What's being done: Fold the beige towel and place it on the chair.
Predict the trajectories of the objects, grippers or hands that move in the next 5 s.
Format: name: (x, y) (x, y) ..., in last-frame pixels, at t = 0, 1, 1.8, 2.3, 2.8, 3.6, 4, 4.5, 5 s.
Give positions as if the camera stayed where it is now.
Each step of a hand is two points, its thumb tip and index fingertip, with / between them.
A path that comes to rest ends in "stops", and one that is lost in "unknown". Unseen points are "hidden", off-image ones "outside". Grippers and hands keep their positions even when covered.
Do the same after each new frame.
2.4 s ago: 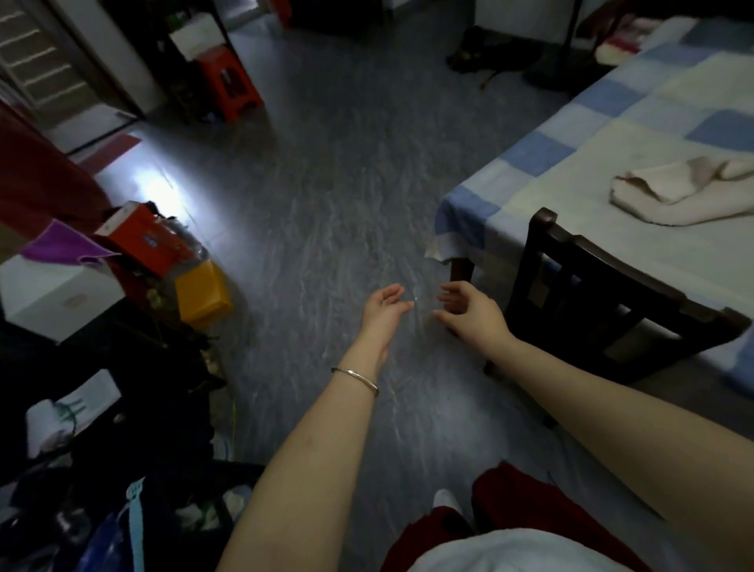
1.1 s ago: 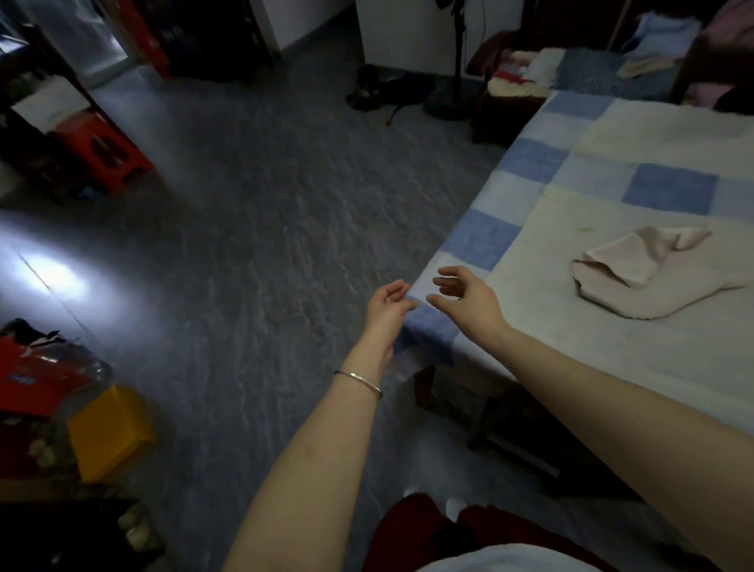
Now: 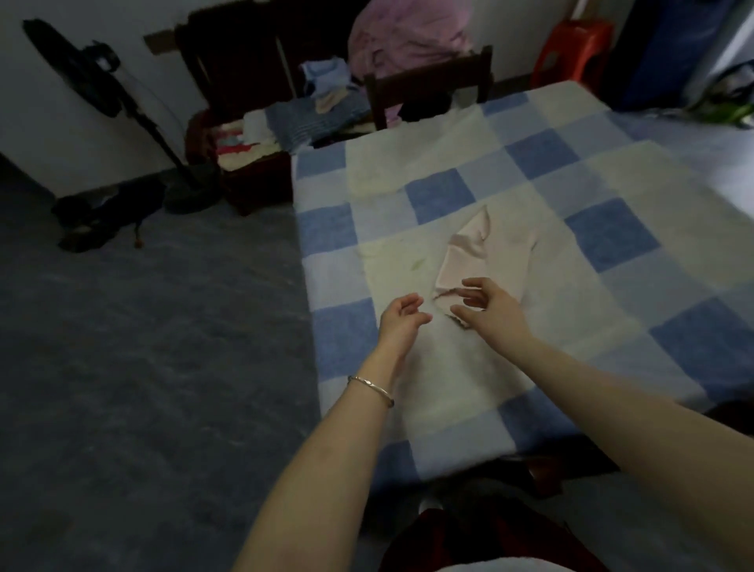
beige towel: (485, 262) (485, 262) (485, 264) (494, 263) (494, 293) (474, 282) (475, 282) (476, 283) (467, 292)
left hand: (428, 319)/(417, 300) (483, 289)/(481, 272) (461, 263)/(454, 276) (476, 252)/(474, 256) (475, 253)/(488, 262) (393, 277)/(401, 278) (406, 271)/(412, 282) (459, 306)/(439, 317) (444, 310)/(443, 306)
right hand: (450, 308)/(460, 285) (516, 283)/(524, 271) (508, 270)/(505, 269) (503, 266)/(505, 260) (510, 264)/(512, 239) (456, 305)/(477, 303) (445, 331)/(467, 313) (452, 304)/(464, 306) (475, 273)/(483, 257)

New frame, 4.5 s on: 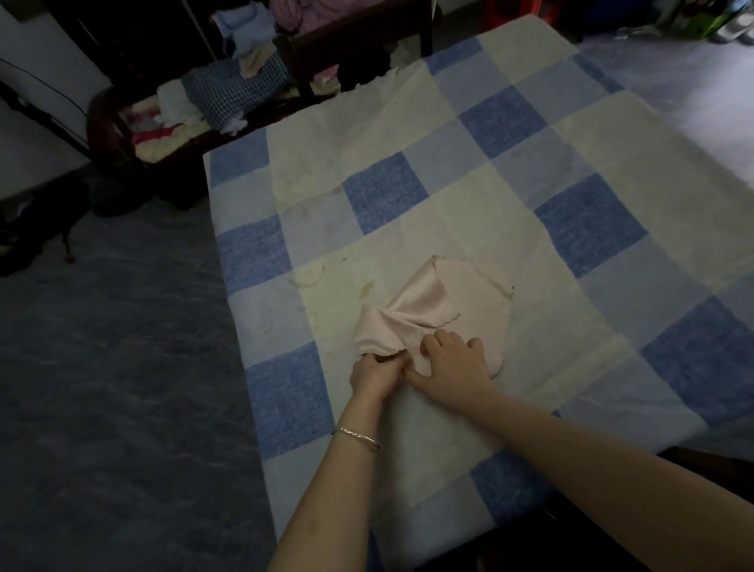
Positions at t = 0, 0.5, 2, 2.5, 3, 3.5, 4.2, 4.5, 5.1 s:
beige towel: (438, 316) (427, 330) (416, 324) (419, 324) (414, 309) (408, 300) (405, 293) (415, 297) (424, 313)
left hand: (419, 352)/(400, 356) (400, 363)/(397, 363) (399, 356)/(383, 358) (402, 363)/(386, 356) (365, 342)/(352, 332) (325, 311)/(297, 298) (323, 296)/(321, 303) (368, 278)/(364, 286) (402, 278)/(406, 285)
right hand: (406, 365)/(424, 351) (435, 305)/(444, 280) (425, 269)/(432, 252) (434, 255)/(434, 255) (455, 254)/(435, 235) (469, 248)/(457, 232) (459, 240)/(463, 247) (442, 257)/(444, 263) (432, 268)/(437, 277)

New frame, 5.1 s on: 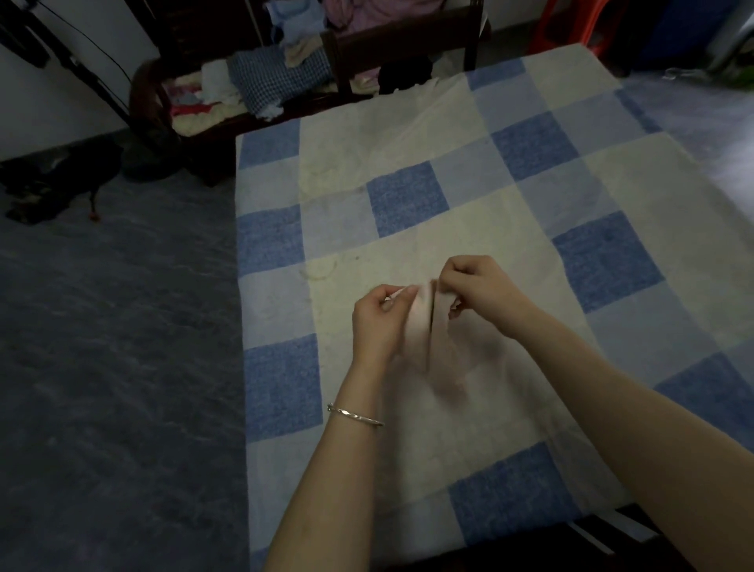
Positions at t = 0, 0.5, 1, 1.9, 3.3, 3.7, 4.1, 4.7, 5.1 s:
beige towel: (426, 324) (424, 330) (421, 326) (425, 332) (426, 332) (426, 333) (408, 332) (382, 335) (377, 341)
left hand: (411, 287)/(413, 294) (347, 306)/(338, 315) (353, 324)/(352, 337) (353, 343)/(352, 362) (358, 344)/(346, 355) (357, 358)/(346, 364) (371, 338)/(370, 339) (356, 340)/(354, 353) (351, 359)/(346, 367)
right hand: (441, 282)/(445, 291) (489, 287)/(493, 294) (474, 309)/(481, 313) (492, 314)/(506, 329) (490, 320)/(503, 316) (498, 326)/(501, 323) (426, 315)/(428, 312) (361, 335)/(362, 336) (386, 304)/(390, 291)

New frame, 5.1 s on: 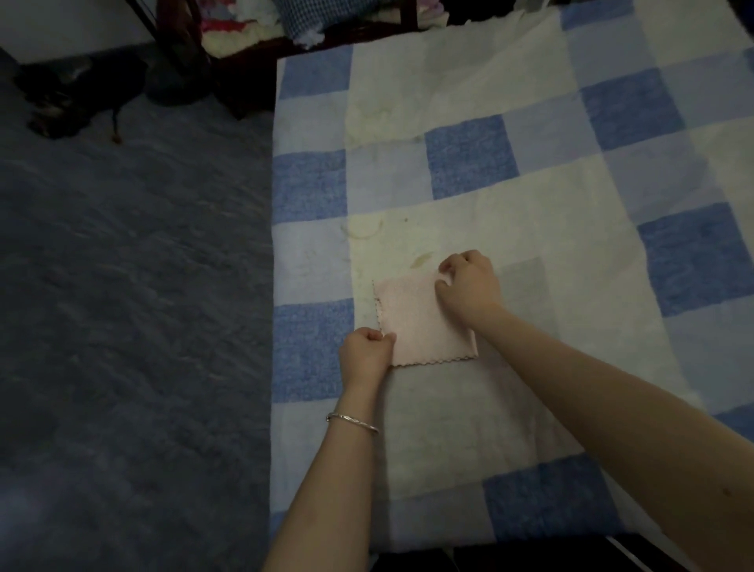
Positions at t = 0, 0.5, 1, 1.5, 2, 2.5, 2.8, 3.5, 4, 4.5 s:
beige towel: (424, 318) (432, 320) (476, 339) (491, 352) (493, 351) (495, 349) (496, 348) (499, 347) (506, 345) (503, 357)
left hand: (393, 333)/(388, 342) (393, 326)/(383, 327) (428, 335)/(411, 329) (450, 349)/(431, 345) (446, 324)/(427, 320) (438, 312)/(426, 314) (439, 305)/(432, 313) (446, 309)/(439, 309) (454, 311)/(454, 318) (457, 341)/(457, 352)
right hand: (440, 278)/(444, 264) (467, 283)/(467, 269) (535, 326)/(535, 339) (544, 354)/(559, 358) (517, 309)/(521, 305) (515, 296)/(522, 306) (513, 297)/(522, 306) (514, 302)/(518, 309) (522, 300)/(538, 311) (527, 325)/(528, 327)

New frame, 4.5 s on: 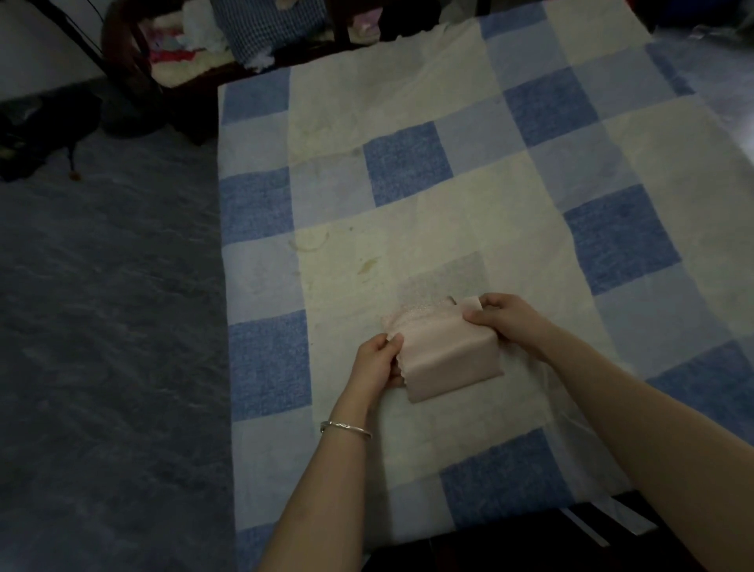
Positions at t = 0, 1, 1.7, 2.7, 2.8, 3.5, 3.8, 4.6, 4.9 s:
beige towel: (445, 349) (441, 341) (444, 344) (438, 342) (438, 342) (446, 334) (457, 329) (571, 377) (671, 435)
left hand: (403, 338)/(400, 349) (374, 318)/(373, 315) (418, 350)/(405, 349) (384, 312)/(374, 325) (391, 318)/(370, 331) (420, 332)/(409, 342) (417, 324)/(406, 316) (517, 348)/(520, 367) (609, 381)/(600, 406)
right hand: (464, 316)/(466, 317) (462, 297)/(463, 292) (469, 321)/(473, 312) (464, 297)/(472, 302) (465, 297)/(476, 307) (477, 300)/(481, 309) (491, 294)/(495, 300) (634, 366)/(636, 374) outside

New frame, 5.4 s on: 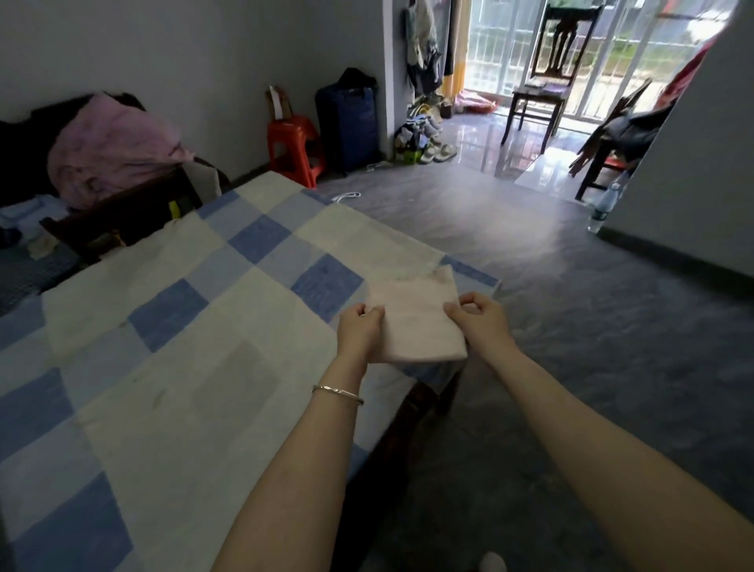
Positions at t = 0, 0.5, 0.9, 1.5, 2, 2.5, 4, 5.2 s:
beige towel: (416, 318) (557, 281) (602, 255) (604, 180) (592, 156) (599, 119) (549, 77) (543, 58)
left hand: (380, 307)/(376, 318) (513, 271)/(515, 279) (557, 244)/(565, 250) (577, 171)/(571, 178) (571, 146)/(568, 155) (579, 112)/(577, 121) (532, 75)/(533, 77) (530, 54)/(527, 61)
right hand: (445, 305)/(454, 312) (588, 270)/(603, 276) (634, 244)/(644, 251) (627, 171)/(632, 175) (617, 147)/(621, 150) (616, 109)/(621, 111) (564, 68)/(565, 71) (555, 50)/(557, 49)

